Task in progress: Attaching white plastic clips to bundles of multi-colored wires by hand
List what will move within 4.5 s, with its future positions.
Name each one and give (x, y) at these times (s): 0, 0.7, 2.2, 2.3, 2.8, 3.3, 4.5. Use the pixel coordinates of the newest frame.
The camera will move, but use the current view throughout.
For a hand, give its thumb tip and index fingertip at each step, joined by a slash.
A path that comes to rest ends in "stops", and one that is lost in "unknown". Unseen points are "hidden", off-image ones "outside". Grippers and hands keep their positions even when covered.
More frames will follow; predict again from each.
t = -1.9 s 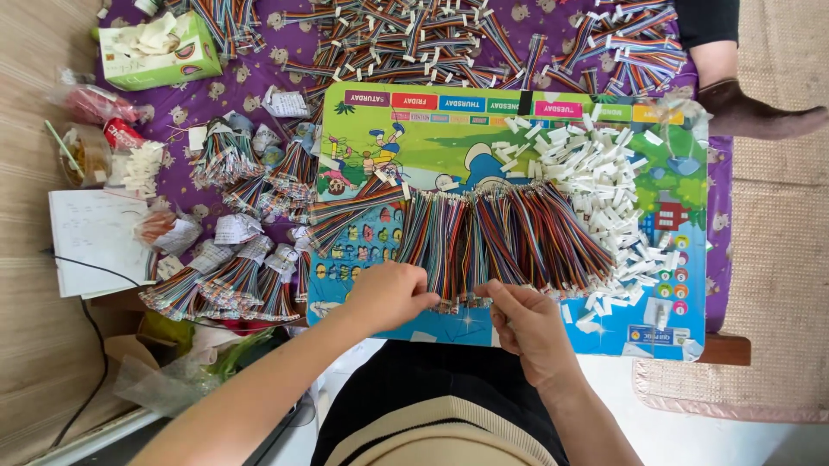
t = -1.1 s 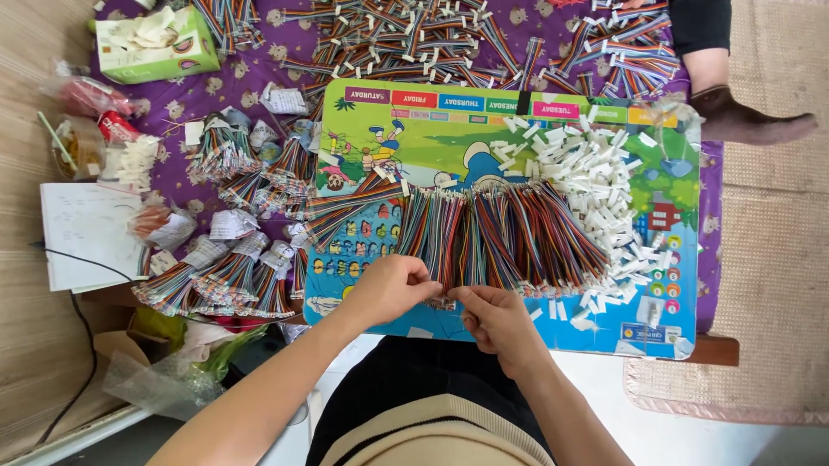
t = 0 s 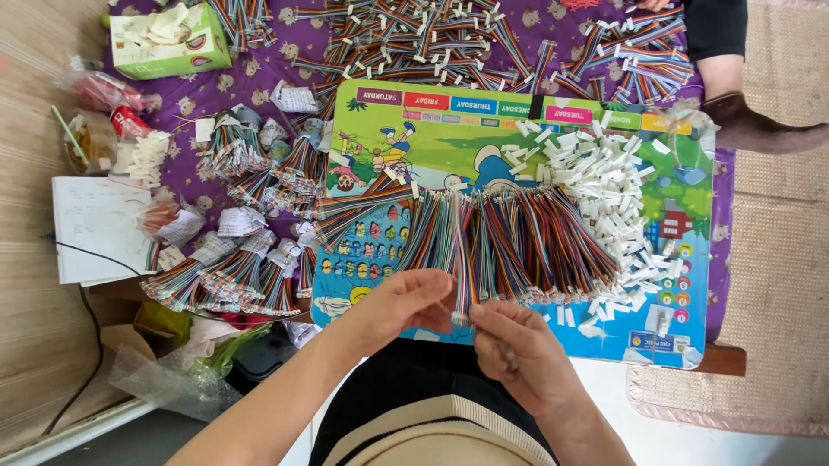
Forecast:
multi-colored wire ribbon: (462, 265) (477, 239) (424, 340) (421, 338) (411, 335) (408, 332) (414, 338)
handful of white plastic clips: (509, 359) hidden (522, 325) (521, 326) (514, 316) (509, 309) (504, 343)
left hand: (449, 282)/(454, 305) (483, 295)/(494, 293) (482, 302)/(478, 322) (479, 302)/(482, 315) (474, 290)/(480, 301) (463, 300)/(467, 314) (465, 342)/(471, 352)
right hand: (473, 309)/(480, 330) (468, 313)/(494, 355) (498, 276)/(473, 273) (501, 269)/(468, 270) (481, 268)/(465, 267) (493, 269)/(484, 263) (478, 332)/(473, 316)

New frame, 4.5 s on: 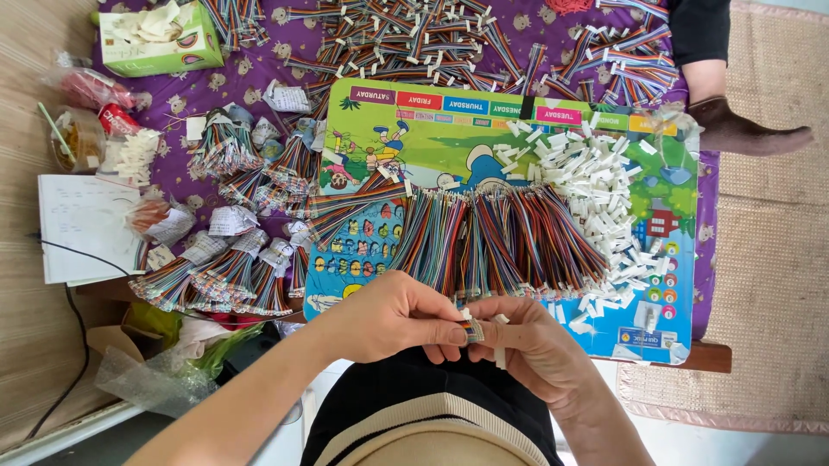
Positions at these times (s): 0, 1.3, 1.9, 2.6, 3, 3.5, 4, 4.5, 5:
multi-colored wire ribbon: (412, 333) (413, 318) (413, 314) (410, 282) (366, 165) stops
multi-colored wire ribbon: hidden hidden hidden hidden hidden (461, 251) (470, 239) (447, 262) (429, 332)
white plastic clip: (466, 315) (474, 311) (467, 314) (462, 278) (412, 158) stops
handful of white plastic clips: (500, 339) (516, 309) (498, 324) (494, 294) (530, 315) (496, 323) hidden hidden hidden
left hand: (463, 336)/(468, 346) (459, 325)/(442, 334) (447, 323)/(426, 347) (444, 293)/(439, 307) (442, 258)/(414, 255) (449, 278)/(447, 300) (485, 300)/(499, 291) (447, 194)/(462, 199) (495, 286)/(493, 306)
right hand: (475, 328)/(470, 312) (471, 321)/(471, 313) (461, 327)/(463, 318) (464, 294)/(460, 282) (518, 273)/(509, 269) (471, 292)/(486, 314) (470, 307)/(488, 345) (458, 333)/(438, 342) (498, 259)/(476, 265)

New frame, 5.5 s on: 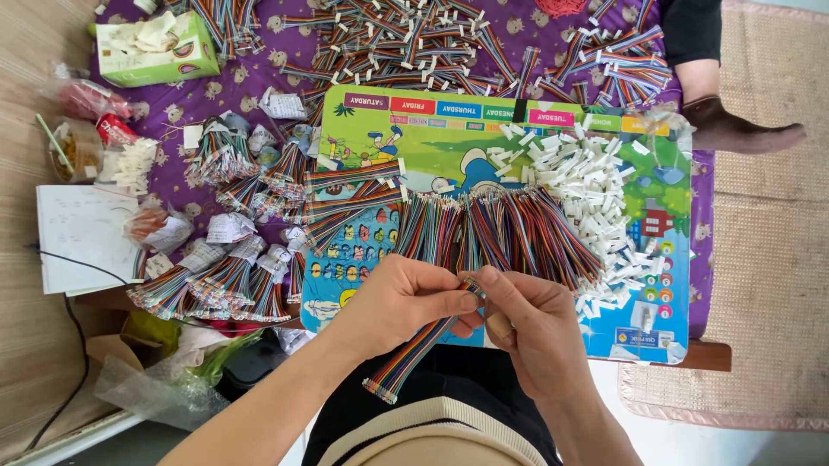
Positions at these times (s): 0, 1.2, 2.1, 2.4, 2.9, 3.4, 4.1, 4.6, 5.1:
multi-colored wire ribbon: (417, 342) (416, 341) (389, 333) (388, 331) (387, 328) (389, 329) (396, 331) (392, 338) (386, 339)
left hand: (479, 301)/(478, 317) (469, 331)/(470, 344) (458, 333)/(451, 349) (454, 331)/(445, 348) (453, 333)/(438, 344) (454, 332)/(440, 343) (453, 326)/(436, 349) (448, 323)/(442, 347) (448, 310)/(442, 341)
right hand: (489, 272)/(462, 280) (467, 299)/(455, 303) (485, 328)/(476, 314) (483, 329)/(473, 311) (478, 330)/(470, 315) (472, 328)/(466, 319) (469, 329)/(463, 326) (462, 325)/(460, 317) (472, 330)/(464, 326)

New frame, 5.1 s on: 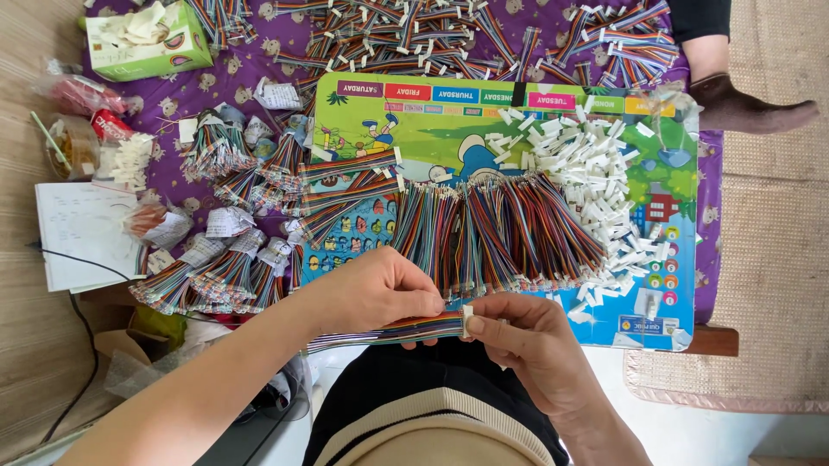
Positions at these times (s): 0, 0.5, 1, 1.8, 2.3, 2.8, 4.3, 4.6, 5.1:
multi-colored wire ribbon: (383, 334) (382, 341) (376, 337) (397, 306) (392, 306) (346, 184) (351, 159) stops
multi-colored wire ribbon: hidden hidden hidden hidden hidden hidden (484, 243) (471, 242) (415, 298)
white plastic clip: (468, 322) (468, 324) (461, 322) (470, 300) (457, 301) hidden (396, 148) stops
handful of white plastic clips: hidden hidden hidden (502, 315) (492, 330) hidden (490, 344) hidden hidden
left hand: (445, 303)/(439, 334) (434, 314)/(406, 328) (432, 313)/(400, 324) (455, 302)/(422, 318) (450, 303)/(429, 324) (407, 205)/(396, 193) (471, 298)/(454, 305) (477, 304)/(492, 296) (464, 243)/(465, 261)
right hand: (471, 322)/(463, 318) (470, 327)/(463, 318) (462, 327)/(458, 318) (473, 304)/(474, 299) (459, 305)/(454, 298) (499, 280)/(483, 285) (469, 307)/(463, 332) (464, 311)/(475, 359) (467, 304)/(473, 349)

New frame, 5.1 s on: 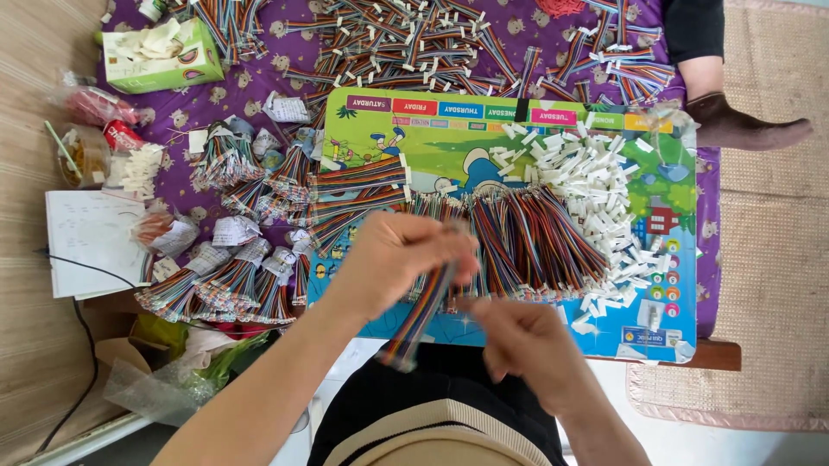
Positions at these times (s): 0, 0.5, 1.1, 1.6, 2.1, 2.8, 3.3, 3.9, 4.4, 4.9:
multi-colored wire ribbon: (425, 302) (432, 342) (423, 336) (419, 311) (409, 318) (401, 315) (401, 316) (401, 321) (404, 323) (407, 329)
white plastic clip: hidden hidden hidden (472, 284) (478, 302) (479, 311) (481, 318) (481, 321) stops
handful of white plastic clips: hidden hidden (511, 299) hidden hidden hidden hidden hidden (527, 320) (521, 327)
left hand: (472, 248)/(473, 266) (486, 298)/(485, 313) (473, 312)/(478, 323) (477, 301)/(478, 310) (470, 326)/(464, 331) (466, 319)/(449, 332) (466, 325)/(448, 338) stops
right hand: (473, 310)/(480, 354) (492, 268)/(474, 274) (496, 277)/(485, 264) (481, 296)/(469, 281) (488, 307)/(475, 295) (489, 315)/(480, 302) (488, 325)/(477, 309) (488, 325)/(476, 310) (487, 330)/(479, 317) (474, 331)/(473, 322)

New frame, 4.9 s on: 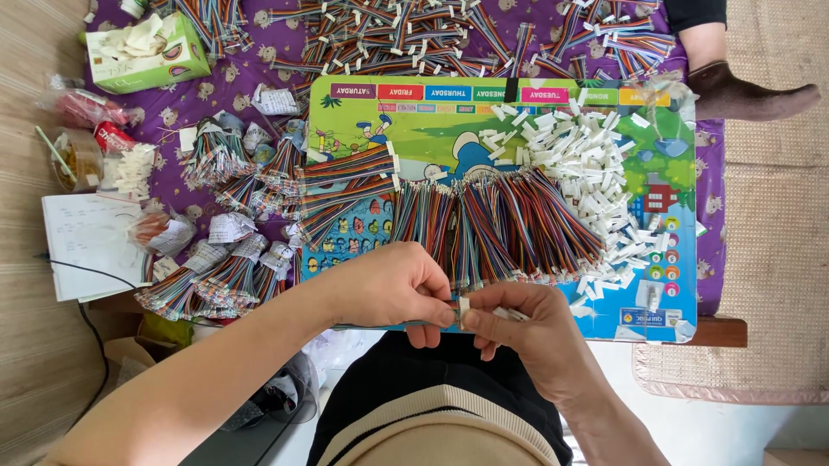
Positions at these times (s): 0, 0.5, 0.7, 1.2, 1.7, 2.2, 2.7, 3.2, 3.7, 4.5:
multi-colored wire ribbon: (392, 321) (400, 324) (403, 324) (399, 312) (395, 308) (392, 303) (394, 306) (399, 305) (346, 200) (333, 154)
white plastic clip: (464, 312) (468, 312) (470, 316) (469, 304) (460, 300) (457, 297) (456, 302) (460, 300) (407, 186) (372, 124)
left hand: (454, 320)/(437, 333) (457, 317)/(438, 336) (458, 316)/(433, 331) (460, 301)/(437, 318) (455, 301)/(434, 320) (446, 299)/(424, 323) (443, 309)/(425, 336) (443, 314)/(417, 331) (397, 198)/(397, 209) (433, 262)/(416, 276)
right hand: (461, 321)/(461, 311) (472, 319)/(469, 306) (474, 321)/(469, 312) (473, 309)/(471, 301) (465, 308)/(463, 302) (457, 305)/(460, 301) (455, 314)/(458, 306) (462, 311)/(462, 301) (492, 266)/(480, 270) (448, 277)/(444, 299)

